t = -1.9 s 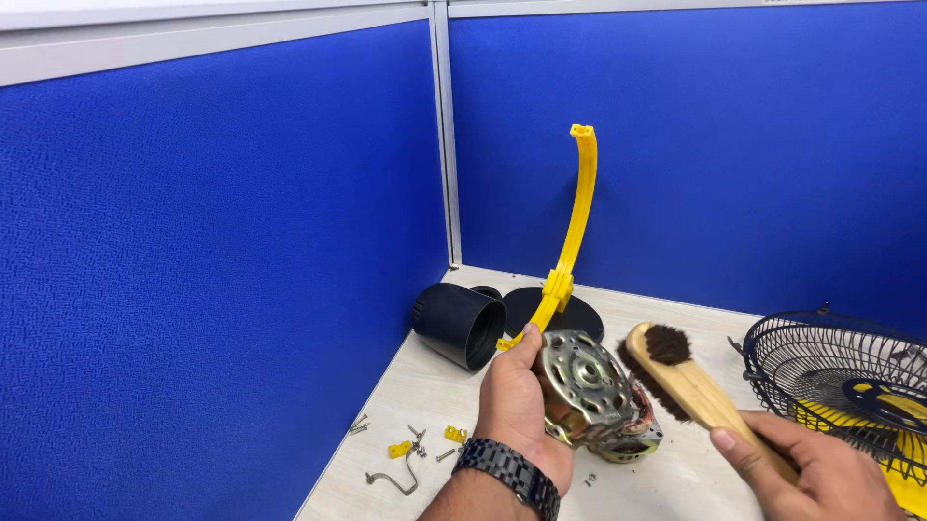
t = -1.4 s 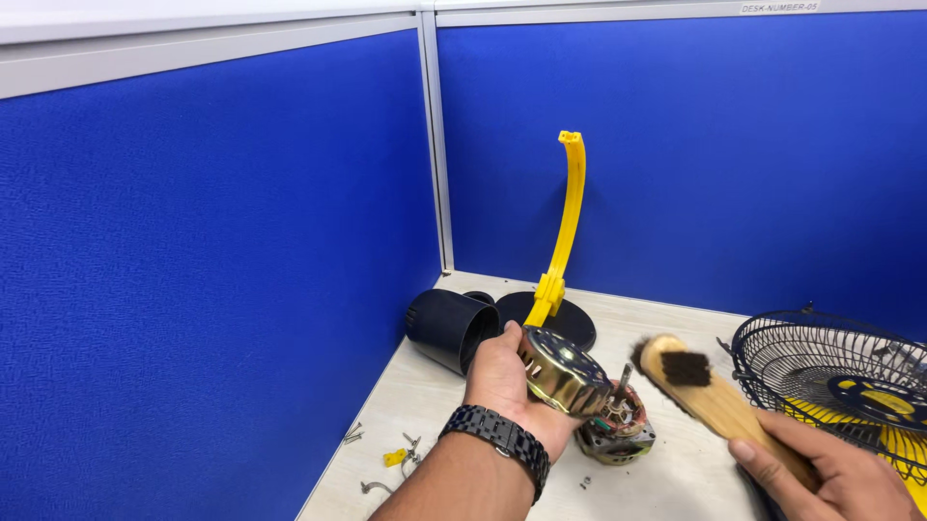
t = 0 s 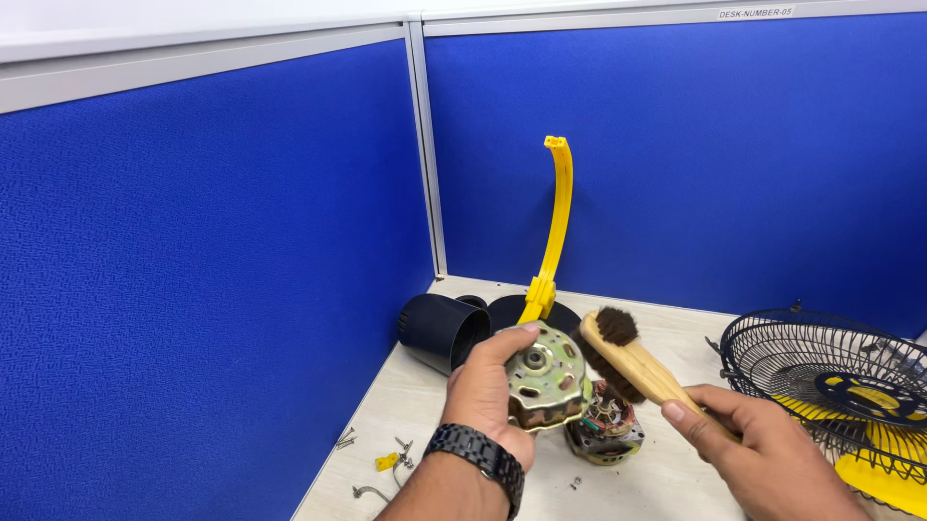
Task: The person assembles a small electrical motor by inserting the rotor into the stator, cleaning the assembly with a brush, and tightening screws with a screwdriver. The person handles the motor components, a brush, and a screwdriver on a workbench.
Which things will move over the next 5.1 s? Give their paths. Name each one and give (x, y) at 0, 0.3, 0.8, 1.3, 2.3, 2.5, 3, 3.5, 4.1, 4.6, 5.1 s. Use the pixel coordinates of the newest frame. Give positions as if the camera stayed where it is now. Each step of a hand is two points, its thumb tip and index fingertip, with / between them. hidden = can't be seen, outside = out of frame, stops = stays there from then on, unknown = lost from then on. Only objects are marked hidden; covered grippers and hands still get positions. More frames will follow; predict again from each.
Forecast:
brass-coloured motor end cover: (543, 376) (538, 374) (599, 406) (573, 397) (550, 384) (541, 384) (549, 364) (558, 357) (554, 368) (531, 363) (563, 368)
wooden brush: (646, 376) (627, 389) (670, 342) (656, 318) (615, 388) (609, 399) (600, 391) (599, 341) (614, 357) (603, 384) (632, 328)
left hand: (529, 325)/(527, 330) (521, 322)/(529, 324) (580, 334)/(586, 357) (559, 324)/(581, 354) (540, 296)/(553, 332) (538, 301)/(548, 342) (517, 282)/(558, 322) (519, 277)/(563, 301) (545, 296)/(563, 321) (524, 300)/(529, 309) (558, 314)/(606, 328)
right hand: (673, 415)/(674, 417) (644, 433)/(641, 415) (628, 399)/(633, 380) (666, 345)/(653, 372) (644, 434)/(640, 386) (634, 433)/(613, 391) (634, 442)/(622, 400) (627, 376)/(624, 333) (638, 391)/(633, 346) (637, 415)/(616, 371) (661, 378)/(651, 334)

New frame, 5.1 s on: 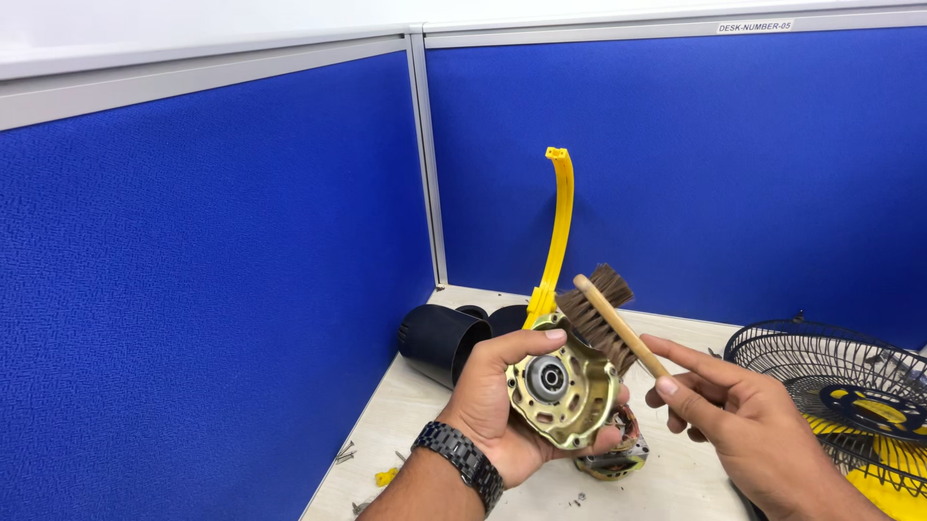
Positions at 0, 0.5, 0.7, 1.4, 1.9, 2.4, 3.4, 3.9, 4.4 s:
brass-coloured motor end cover: (561, 384) (569, 386) (547, 377) (505, 374) (503, 382) (513, 389) (516, 403) stops
wooden brush: (630, 340) (636, 355) (664, 335) (599, 378) (574, 413) (568, 396) (571, 395) (566, 401) (707, 435)
left hand: (555, 329)/(605, 342) (555, 331)/(613, 346) (523, 296)/(569, 329) (480, 301)/(503, 330) (500, 307)/(503, 334) (470, 315)/(530, 347) (498, 320)/(529, 347) (484, 323)/(523, 351) (481, 349)/(523, 371)
right hand: (660, 391)/(650, 346) (662, 398)/(654, 345) (684, 373)/(689, 335) (626, 407)/(614, 374) (622, 449)/(602, 422) (606, 443)/(596, 408) (584, 421)/(572, 376) (602, 441)/(586, 398) (752, 506)/(722, 433)

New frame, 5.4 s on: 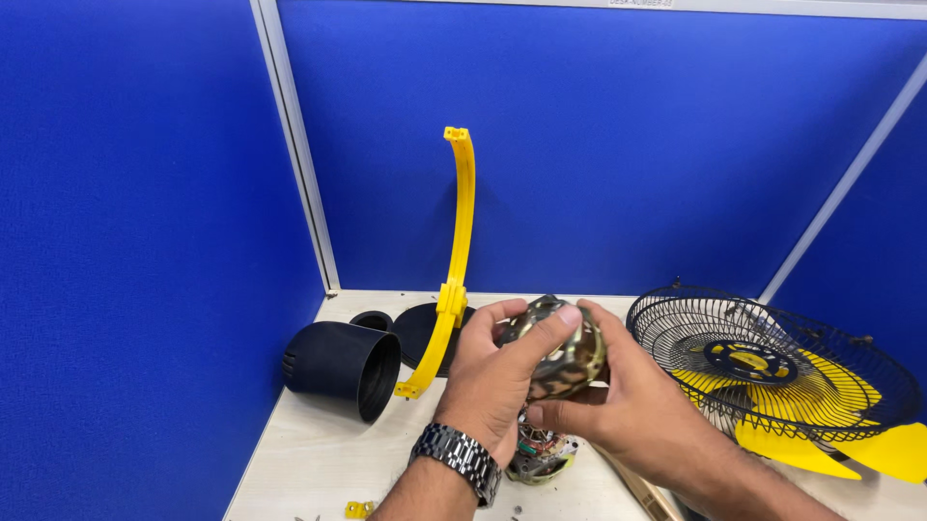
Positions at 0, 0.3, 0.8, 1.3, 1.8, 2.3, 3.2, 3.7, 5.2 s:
brass-coloured motor end cover: (555, 349) (566, 365) (547, 380) (544, 385) (535, 407) (533, 425) (542, 436) (536, 426) (554, 438)
left hand: (561, 323)/(525, 313) (509, 347)/(504, 322) (536, 377)/(513, 362) (527, 386)/(510, 373) (518, 417)/(493, 396) (517, 427)/(509, 410) (532, 456)/(503, 438) (542, 465)/(489, 462) (541, 446)/(514, 409)
right hand: (530, 415)/(544, 318) (526, 406)/(568, 339) (525, 431)/(563, 369) (522, 441)/(561, 371) (515, 466)/(562, 384) (541, 497)/(554, 387) (553, 501)/(552, 395) (548, 498)/(552, 392) (528, 488)/(586, 408)

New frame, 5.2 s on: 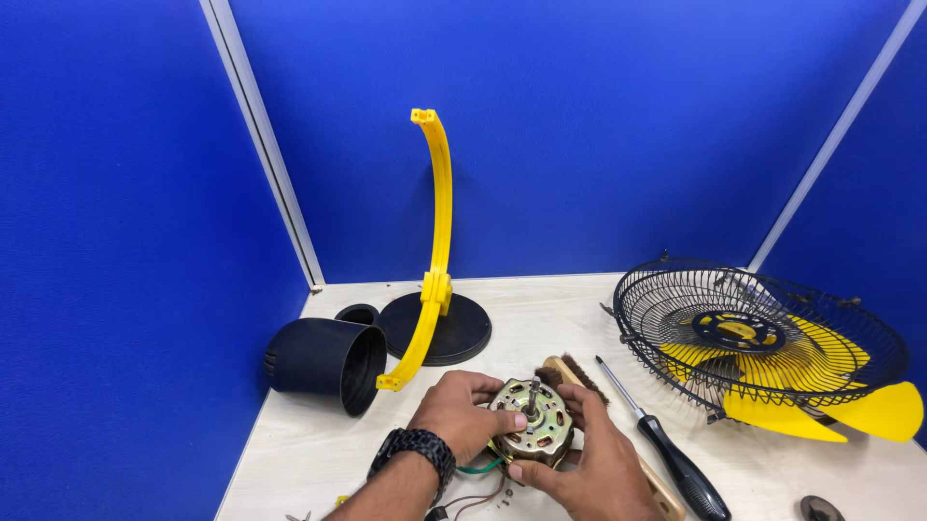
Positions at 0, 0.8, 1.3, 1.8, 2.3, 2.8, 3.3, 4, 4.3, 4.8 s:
brass-coloured motor end cover: (529, 417) (519, 387) stops
motor stator with rotor and wires: (529, 441) (516, 416) stops
black plastic knob: hidden (368, 516) (368, 516) (418, 494) (509, 475) stops
small steel screw: outside outside outside outside outside outside (413, 503) (523, 454) (508, 426) hidden
left hand: (520, 425)/(493, 390) (511, 513)/(506, 465) outside outside outside outside outside (520, 469)/(495, 452) (503, 451)/(511, 461) (490, 444)/(505, 445)
right hand: (508, 468)/(565, 382) (542, 478)/(573, 440) outside (404, 512)/(421, 478) (519, 502)/(546, 465) (527, 498)/(524, 502) outside/(476, 519) (531, 457)/(536, 435) (523, 432)/(520, 414) (515, 432)/(511, 414)

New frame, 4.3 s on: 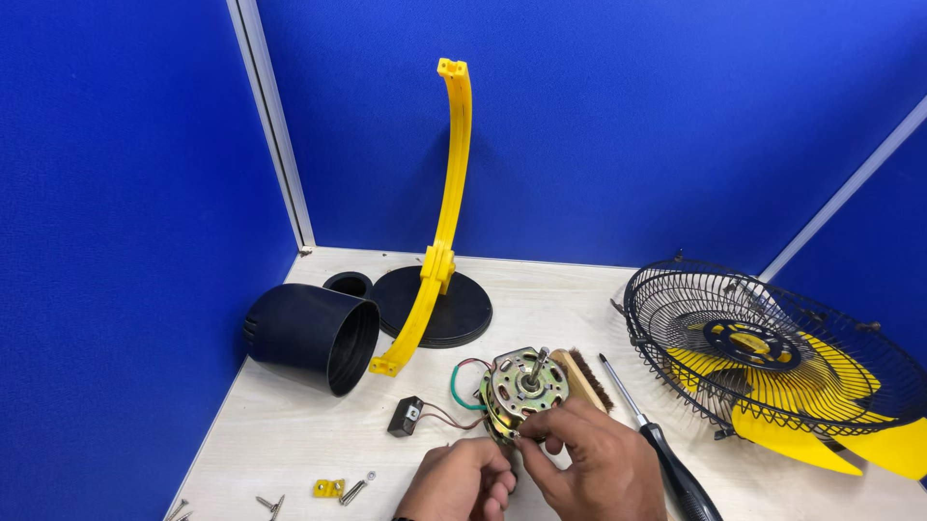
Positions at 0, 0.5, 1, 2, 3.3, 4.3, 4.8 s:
black-handled screwdriver: (650, 431) (650, 431) (650, 431) (650, 431) (662, 447) (699, 393) (625, 425)
left hand: (499, 456)/(506, 467) (484, 446)/(500, 449) (488, 441)/(497, 453) (502, 419)/(504, 429) outside (488, 446)/(490, 439) (482, 437)/(485, 431)
right hand: (527, 442)/(526, 423) (520, 443)/(517, 422) (523, 454)/(513, 436) (546, 462)/(528, 430) (656, 507)/(670, 473) (745, 391)/(757, 355) (651, 353)/(643, 331)

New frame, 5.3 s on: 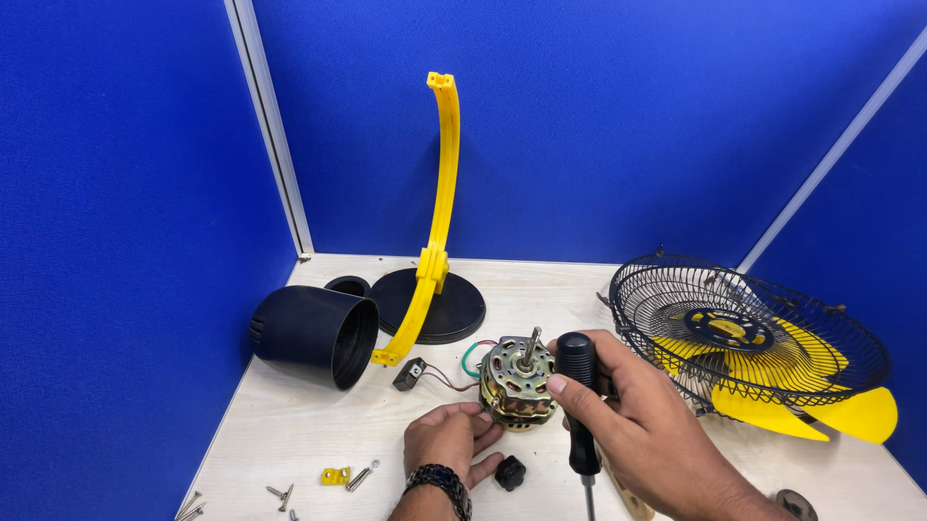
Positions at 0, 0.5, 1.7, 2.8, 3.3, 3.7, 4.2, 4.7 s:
black-handled screwdriver: (582, 441) (577, 402) (538, 350) (531, 349) (542, 345) (536, 349) (531, 355) (538, 351)
left hand: (479, 420)/(482, 411) (482, 418)/(492, 412) (484, 419)/(494, 417) (485, 420)/(495, 422) stops
right hand: (548, 382)/(553, 366) (572, 342)/(574, 318) (544, 332)/(552, 275) (525, 293)/(500, 236) (554, 314)/(556, 266) (532, 306)/(543, 272) (526, 322)/(543, 293) (551, 307)/(557, 292)

